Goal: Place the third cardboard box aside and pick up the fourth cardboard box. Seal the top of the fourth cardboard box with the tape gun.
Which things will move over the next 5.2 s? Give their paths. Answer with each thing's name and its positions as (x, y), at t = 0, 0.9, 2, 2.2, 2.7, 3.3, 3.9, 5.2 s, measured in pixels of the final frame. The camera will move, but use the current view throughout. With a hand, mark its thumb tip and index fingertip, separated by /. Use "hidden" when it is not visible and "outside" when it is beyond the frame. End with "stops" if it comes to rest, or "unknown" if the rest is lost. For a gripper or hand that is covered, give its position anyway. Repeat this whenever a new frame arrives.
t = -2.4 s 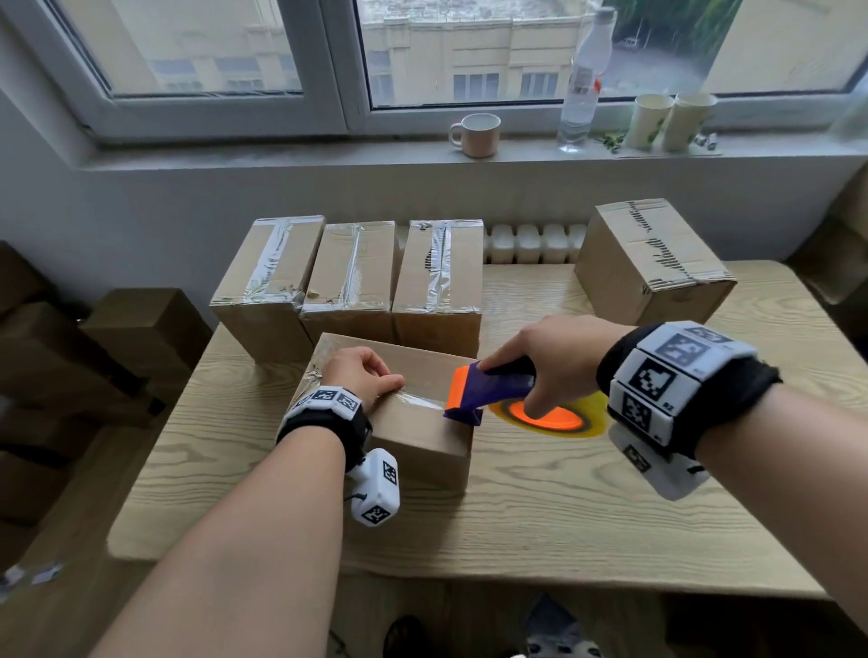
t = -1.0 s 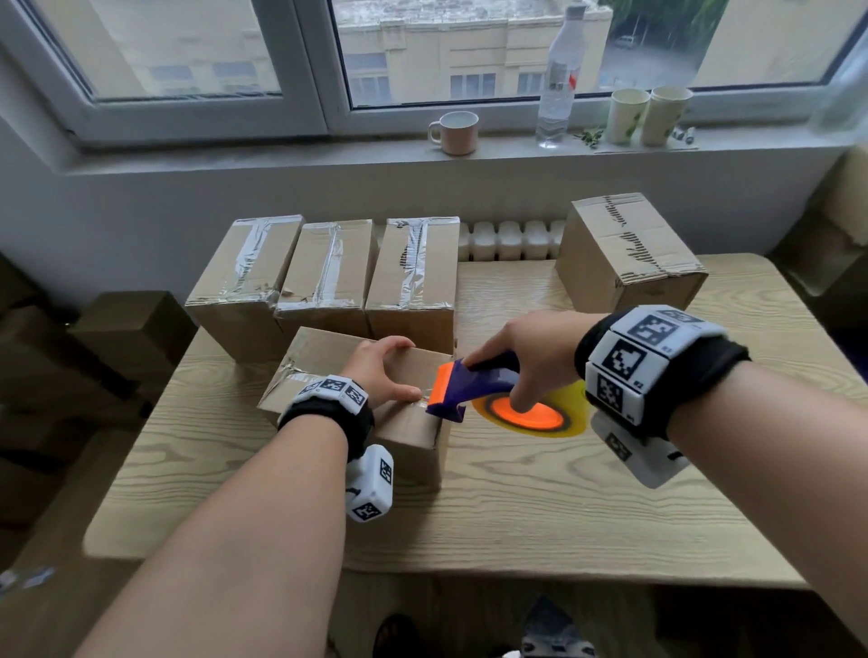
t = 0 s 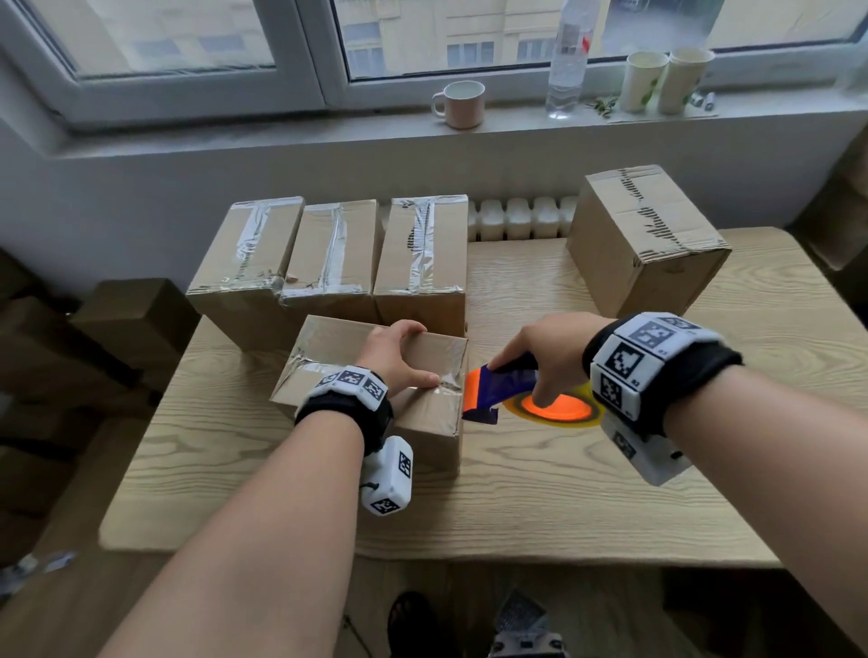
cardboard box with clear tape: (380, 387) (400, 409) (415, 456) (415, 456) (415, 456) (415, 456) (415, 456) (427, 454)
blue and orange tape gun: (532, 393) (556, 344) (535, 296) (529, 285) (517, 288) (508, 300) (552, 362) (577, 381)
left hand: (437, 382)/(423, 332) (454, 374)/(456, 321) (452, 288)/(461, 315) (448, 255)/(464, 282) (453, 283)/(449, 277) (443, 291)/(439, 292) (422, 319)/(414, 322) (436, 344)/(405, 348)
right hand: (531, 395)/(483, 365) (546, 340)/(538, 294) (536, 322)/(547, 271) (534, 317)/(539, 259) (525, 323)/(526, 262) (516, 332)/(511, 259) (560, 377)/(511, 314) (560, 386)/(526, 333)

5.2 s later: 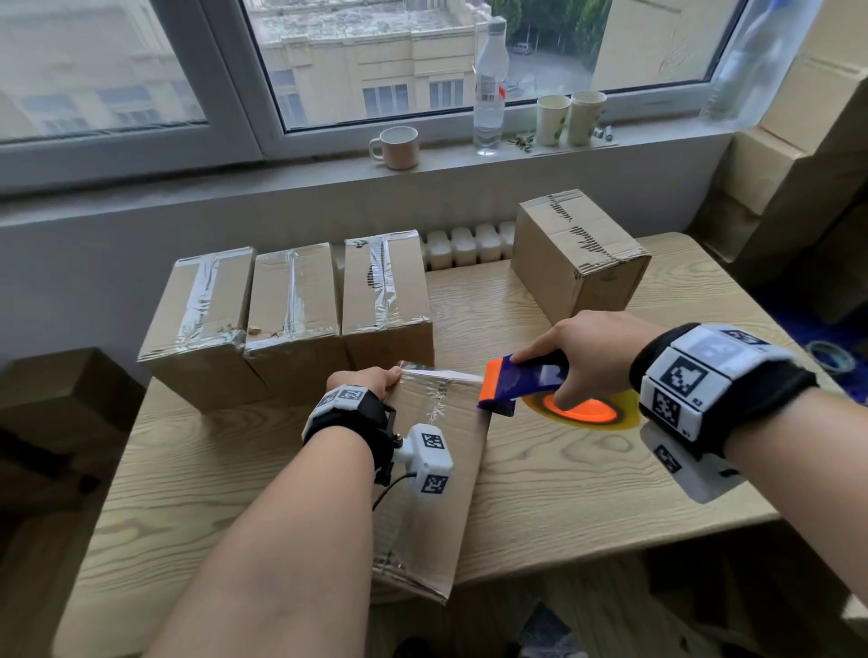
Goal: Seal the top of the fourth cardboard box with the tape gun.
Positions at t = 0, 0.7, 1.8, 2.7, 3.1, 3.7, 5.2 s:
cardboard box with clear tape: (425, 483) (457, 485) (476, 484) (452, 480) (428, 479) (409, 462) (417, 474)
blue and orange tape gun: (553, 388) (573, 388) (609, 405) (576, 401) (568, 381) (501, 383) (497, 412)
left hand: (412, 374)/(379, 383) (484, 379)/(458, 381) (481, 380)/(457, 382) (480, 380)/(459, 385) (457, 379)/(451, 377) (427, 374)/(423, 369) (419, 370)/(401, 371)
right hand: (540, 395)/(500, 351) (558, 393)/(508, 350) (586, 417)/(532, 373) (570, 393)/(538, 377) (565, 395)/(555, 358) (517, 425)/(497, 379) (478, 385)/(485, 385)

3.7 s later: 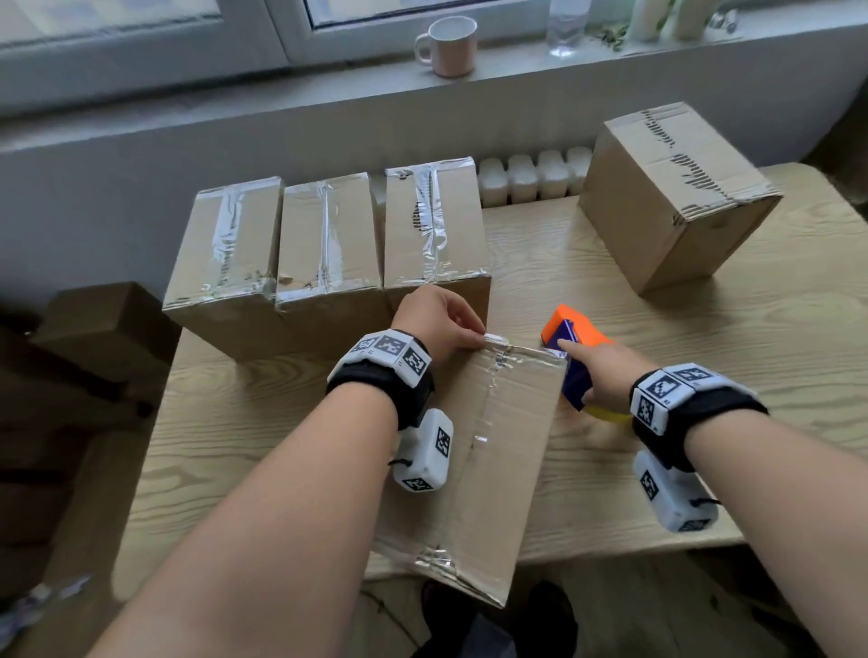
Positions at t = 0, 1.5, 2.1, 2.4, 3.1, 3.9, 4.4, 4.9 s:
cardboard box with clear tape: (472, 461) (479, 473) (464, 464) (490, 455) (458, 431) (463, 419) (476, 426) (512, 498)
blue and orange tape gun: (579, 360) (596, 416) (596, 416) (596, 416) (596, 416) (574, 364) (614, 351) (768, 369)
left hand: (485, 340)/(481, 334) (476, 336)/(454, 335) (458, 343)/(463, 316) (440, 367)/(416, 364) (457, 384)/(433, 356) (467, 373)/(440, 373) (483, 372)/(460, 350) (549, 228)/(557, 250)
right hand: (584, 401)/(561, 345) (547, 357)/(557, 359) (515, 348)/(515, 364) (528, 369)/(536, 387) (559, 345)/(546, 327) (553, 399)/(547, 355) (613, 348)/(616, 358) (707, 325)/(652, 317)

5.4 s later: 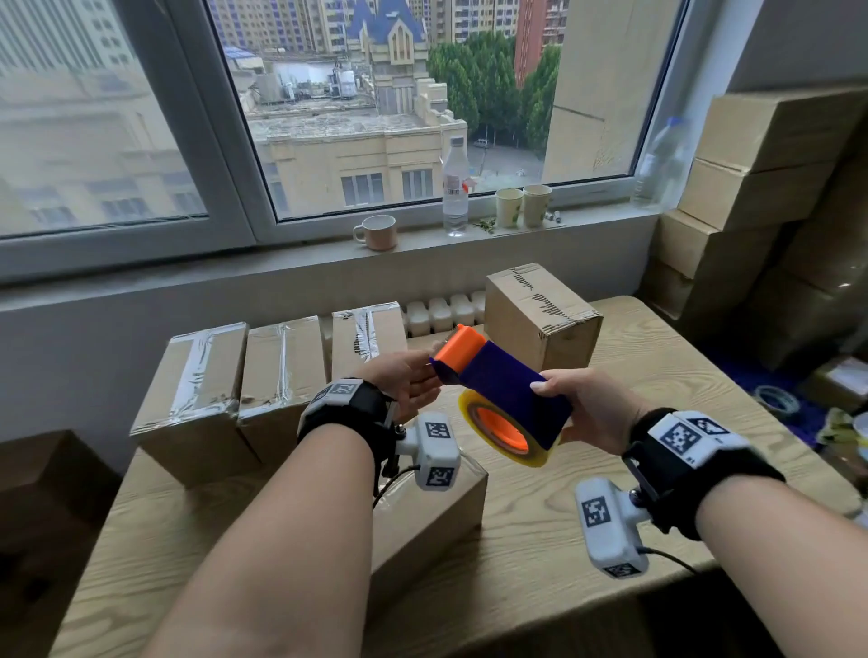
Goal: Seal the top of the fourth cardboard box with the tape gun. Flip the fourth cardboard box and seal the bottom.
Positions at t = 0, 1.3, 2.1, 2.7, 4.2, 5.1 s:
cardboard box with clear tape: (420, 518) (420, 518) (427, 491) (427, 492) (439, 504) (435, 510)
blue and orange tape gun: (502, 395) (480, 409) (507, 462) (497, 465) (551, 509) (553, 475)
left hand: (441, 354)/(444, 363) (418, 392)/(415, 402) (429, 404)/(422, 405) (430, 411)/(422, 413) (437, 418)/(419, 426) (429, 419)/(411, 430)
right hand: (534, 391)/(512, 394) (469, 438)/(448, 371) (479, 477)/(468, 429) (472, 479)/(465, 430) (542, 537)/(515, 474) (575, 480)/(515, 456)

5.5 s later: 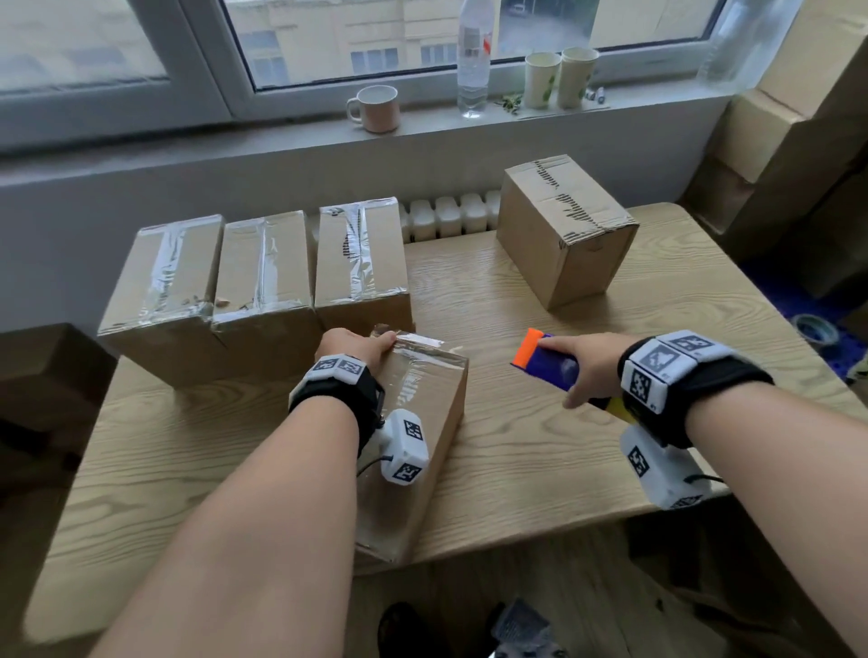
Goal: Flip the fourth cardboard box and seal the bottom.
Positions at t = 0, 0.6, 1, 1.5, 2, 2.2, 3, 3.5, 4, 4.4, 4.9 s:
cardboard box with clear tape: (407, 441) (404, 444) (413, 448) (417, 448) (420, 454) (417, 456) (419, 461) (418, 455) (421, 461) (457, 417) (480, 229)
blue and orange tape gun: (563, 370) (517, 383) (518, 391) (517, 398) stops
left hand: (394, 331)/(373, 349) (388, 336)/(353, 349) (384, 336)/(349, 353) (381, 335)/(379, 334) (405, 342)/(407, 340) (399, 345)/(395, 347) (392, 352)/(375, 356) (379, 380)/(361, 396) (405, 459)/(364, 461) (440, 408)/(390, 407) (448, 241)/(435, 237)
right hand: (565, 405)/(541, 340) (516, 402)/(498, 374) (509, 411)/(487, 382) (465, 330)/(452, 321) (447, 353)/(433, 349) (446, 356)/(440, 354) (440, 356)/(451, 358) (466, 384)/(481, 401) (451, 442)/(474, 454) (493, 392)/(523, 395) (507, 226)/(515, 231)

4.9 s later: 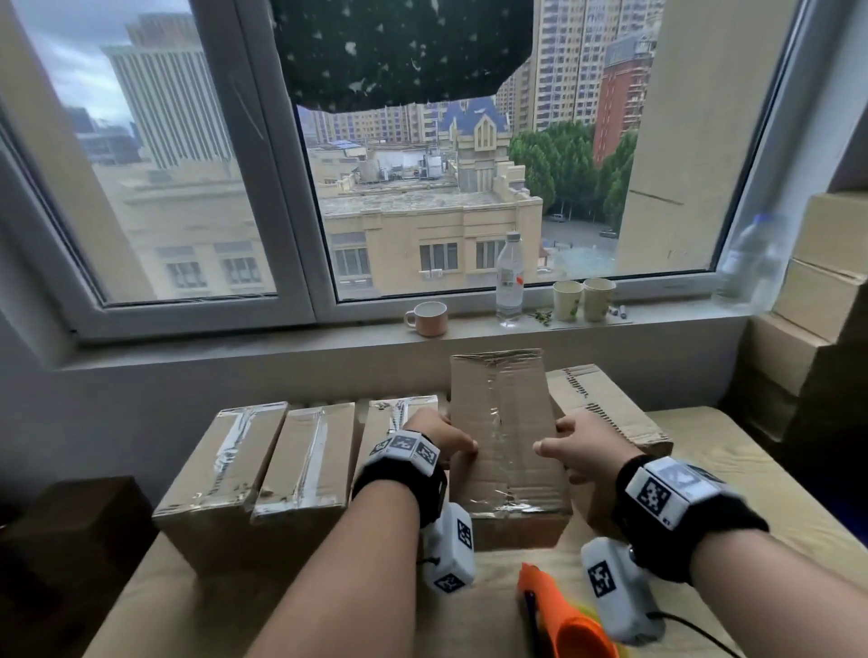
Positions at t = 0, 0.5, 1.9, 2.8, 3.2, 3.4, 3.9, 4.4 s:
cardboard box with clear tape: (506, 445) (484, 446) (477, 440) stops
cardboard box with torn top: (608, 421) (608, 421) (597, 433) (633, 482) (661, 475) (673, 485) (668, 548) (477, 589)
left hand: (476, 455)/(465, 449) (462, 443)/(445, 428) (525, 411)/(524, 404) (594, 430)/(572, 436) (612, 420)/(581, 421) (620, 430)/(586, 433) (607, 487)/(552, 487) (423, 546)/(363, 554)
right hand: (530, 448)/(538, 452) (502, 450)/(504, 446) (577, 451)/(608, 403) (661, 462)/(723, 440) (694, 451)/(744, 462) (711, 459)/(762, 468) (732, 515)/(778, 524) (527, 563)/(541, 560)

